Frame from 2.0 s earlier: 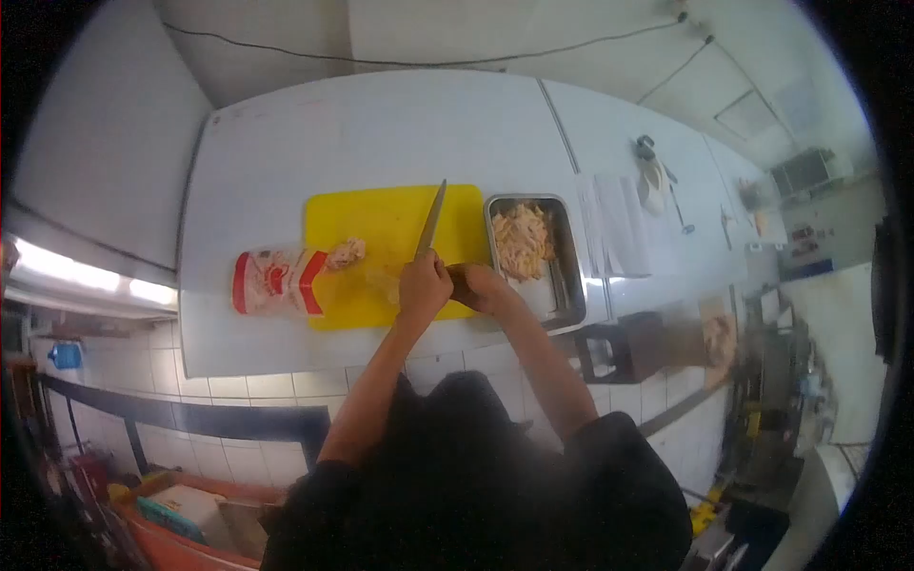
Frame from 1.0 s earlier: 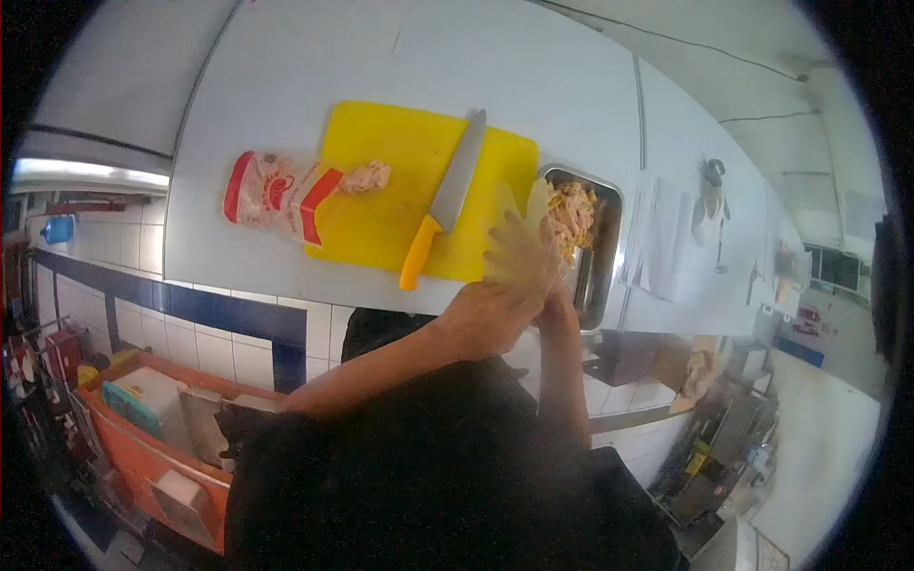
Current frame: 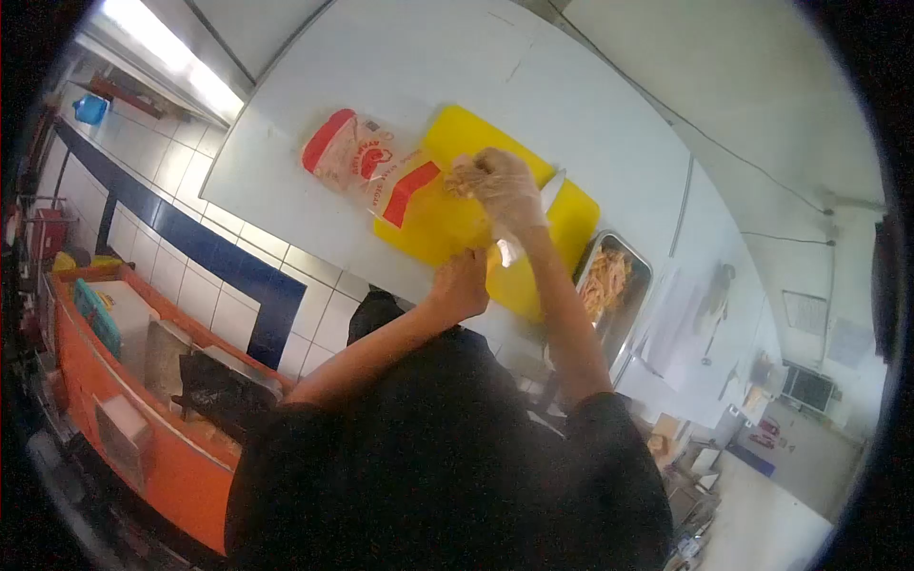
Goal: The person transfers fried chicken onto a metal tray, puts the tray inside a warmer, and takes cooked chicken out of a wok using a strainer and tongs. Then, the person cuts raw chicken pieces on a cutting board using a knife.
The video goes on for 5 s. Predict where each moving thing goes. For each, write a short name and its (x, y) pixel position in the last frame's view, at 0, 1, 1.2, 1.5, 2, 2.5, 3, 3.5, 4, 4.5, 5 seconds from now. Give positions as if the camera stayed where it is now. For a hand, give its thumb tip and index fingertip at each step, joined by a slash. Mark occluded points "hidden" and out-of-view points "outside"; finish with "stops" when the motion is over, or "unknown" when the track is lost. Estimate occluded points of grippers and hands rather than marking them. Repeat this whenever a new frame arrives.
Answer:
yellow-handled chef's knife: (507, 246) (425, 250) (445, 249) (479, 236) (472, 234) (466, 241) (483, 209) (474, 219) (486, 220) (480, 229) (489, 217)
left hand: (478, 279)/(477, 260) (416, 306)/(408, 294) (431, 299)/(423, 285) (473, 281)/(464, 270) (472, 283)/(458, 272) (477, 279)/(465, 265) (484, 258)/(473, 244) (476, 261)/(466, 248) (489, 269)/(479, 259) (486, 269)/(471, 260) (497, 260)/(483, 243)
right hand: (463, 168)/(474, 176) (524, 221)/(524, 218) (537, 256)/(544, 253) (518, 237)/(527, 226) (519, 235)/(515, 219) (515, 234)/(514, 222) (523, 236)/(518, 226) (535, 233)/(536, 232) (521, 234)/(521, 226) (520, 235)/(520, 236) (519, 235)/(517, 233)

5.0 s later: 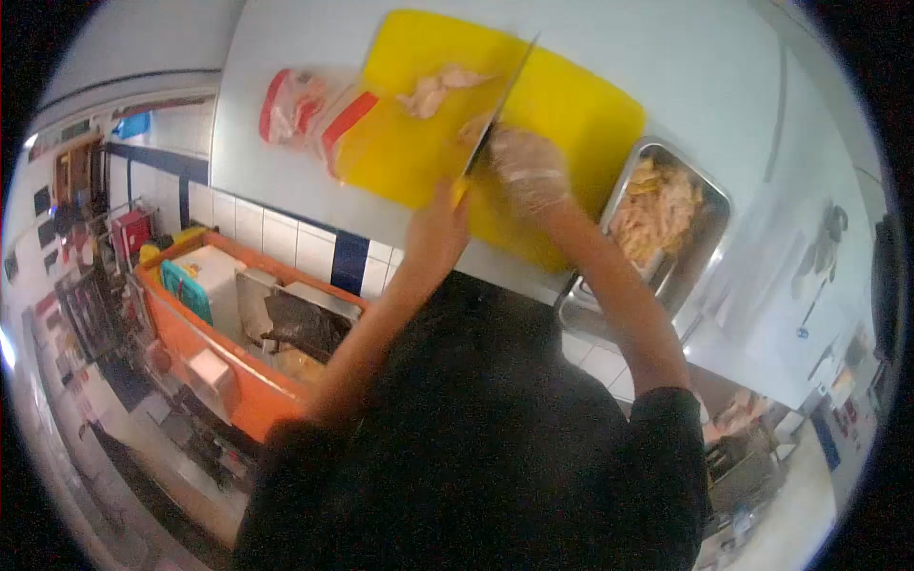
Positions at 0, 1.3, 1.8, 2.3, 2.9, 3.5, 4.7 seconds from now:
yellow-handled chef's knife: (488, 130) (390, 119) (356, 134) (364, 134) (388, 156) (361, 148) (489, 163)
raw chicken piece: (458, 79) (458, 79) (447, 81) (457, 86) (464, 97) (449, 107) (477, 135)
left hand: (469, 194)/(451, 173) (373, 195)/(371, 197) (345, 213)/(340, 215) (345, 212)/(340, 208) (362, 222)/(353, 220) (338, 225)/(333, 227) (449, 229)/(433, 215)
right hand: (507, 154)/(507, 151) (611, 219)/(621, 213) (438, 72)/(452, 76) (465, 74)/(474, 82) (460, 102)/(483, 116) (442, 107)/(449, 99) (525, 173)/(528, 165)

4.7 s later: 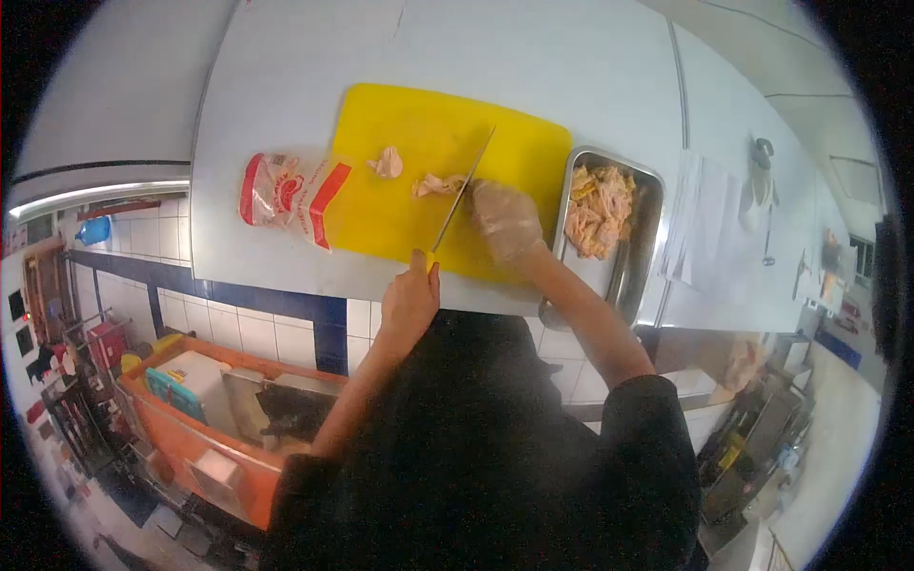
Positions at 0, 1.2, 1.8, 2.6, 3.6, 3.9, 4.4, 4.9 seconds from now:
yellow-handled chef's knife: (456, 206) (471, 189) (466, 201) (388, 244) (438, 190) (439, 193) (442, 203) (443, 195)
raw chicken piece: (441, 184) (451, 185) (447, 190) (424, 187) (427, 182) (428, 181) (439, 195) (433, 206)
left hand: (435, 268)/(419, 260) (458, 252)/(441, 237) (447, 261)/(432, 257) (380, 303)/(366, 302) (424, 251)/(405, 245) (428, 253)/(409, 247) (440, 268)/(421, 258) (441, 251)/(428, 250)
right hand: (486, 206)/(487, 199) (495, 212)/(497, 211) (543, 219)/(546, 219) (446, 196)/(443, 184) (456, 201)/(457, 194) (461, 202)/(462, 200) (466, 209)/(466, 197) (494, 187)/(499, 187)

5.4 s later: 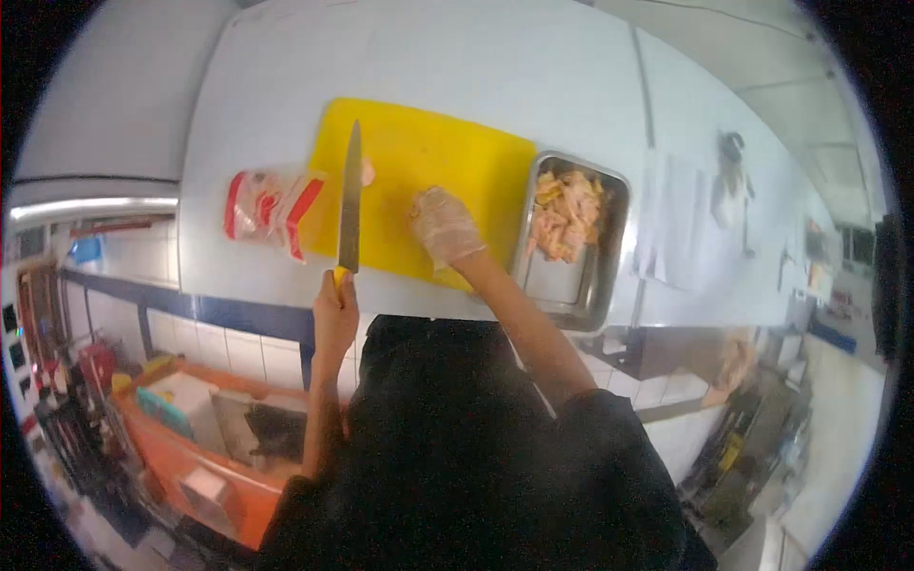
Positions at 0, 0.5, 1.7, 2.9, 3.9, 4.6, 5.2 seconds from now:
yellow-handled chef's knife: (350, 217) (327, 201) (328, 245) (312, 260) (382, 209) (398, 195) (399, 210)
raw chicken piece: (367, 173) (367, 173) (372, 182) (350, 167) (384, 189) stops
left hand: (351, 277)/(346, 281) (325, 268)/(322, 273) (324, 299)/(316, 305) (316, 314)/(319, 321) (368, 269)/(359, 273) (386, 250)/(373, 248) (390, 273)/(373, 272)
right hand: (420, 215)/(424, 205) (504, 208)/(513, 201) (363, 186)/(363, 179) (350, 163)/(364, 164) (436, 204)/(444, 203) (416, 205)/(417, 204) (410, 209)/(415, 208)

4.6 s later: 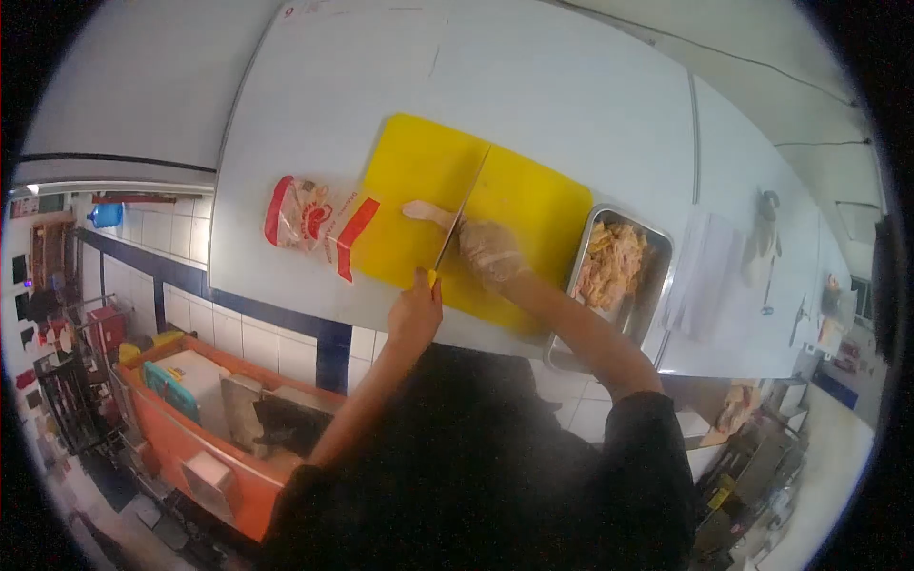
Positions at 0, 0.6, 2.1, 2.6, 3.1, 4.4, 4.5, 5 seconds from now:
yellow-handled chef's knife: (454, 228) (453, 242) (425, 236) (434, 224) (442, 220) (412, 264) (420, 260) (377, 331)
raw chicken piece: (437, 216) (440, 225) (443, 220) (433, 214) (438, 214) (453, 224) (456, 222) (447, 228)
left hand: (437, 283)/(423, 278) (438, 305)/(420, 300) (409, 289)/(399, 286) (425, 280)/(411, 277) (438, 265)/(422, 260) (407, 320)/(396, 323) (409, 314)/(398, 317) (372, 352)/(362, 350)
right hand: (471, 241)/(471, 238) (465, 243)/(468, 242) (473, 234)/(480, 226) (450, 224)/(436, 209) (450, 221)/(455, 214) (484, 216)/(494, 214) (487, 216)/(498, 216) (470, 224)/(481, 221)

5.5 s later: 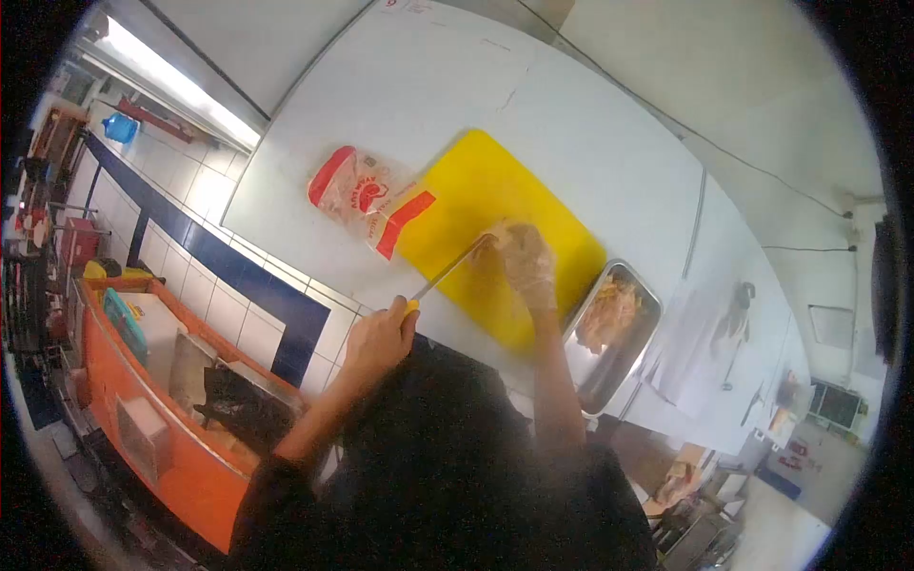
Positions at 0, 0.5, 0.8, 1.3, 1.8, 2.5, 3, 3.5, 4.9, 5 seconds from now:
yellow-handled chef's knife: (446, 271) (444, 269) (442, 267) (453, 258) (512, 246) (502, 242) (534, 256) (477, 251) (470, 265) (471, 269)
raw chicken piece: (490, 238) (497, 219) (500, 208) (506, 229) (559, 252) hidden hidden hidden hidden hidden
left hand: (415, 315)/(402, 311) (423, 318)/(417, 310) (421, 317)/(413, 305) (424, 301)/(418, 293) (473, 287)/(462, 277) (472, 280)/(458, 268) (501, 302)/(490, 298) (449, 299)/(440, 305) (442, 318)/(433, 317) (443, 323)/(434, 322)
right hand: (502, 235)/(508, 228) (501, 237)/(495, 227) (504, 217)/(502, 209) (509, 241)/(506, 245) (568, 279)/(566, 285) (653, 363)/(654, 364) (648, 329)/(641, 326) (510, 263)/(509, 262) (508, 257)/(506, 248) (508, 265)/(518, 262)

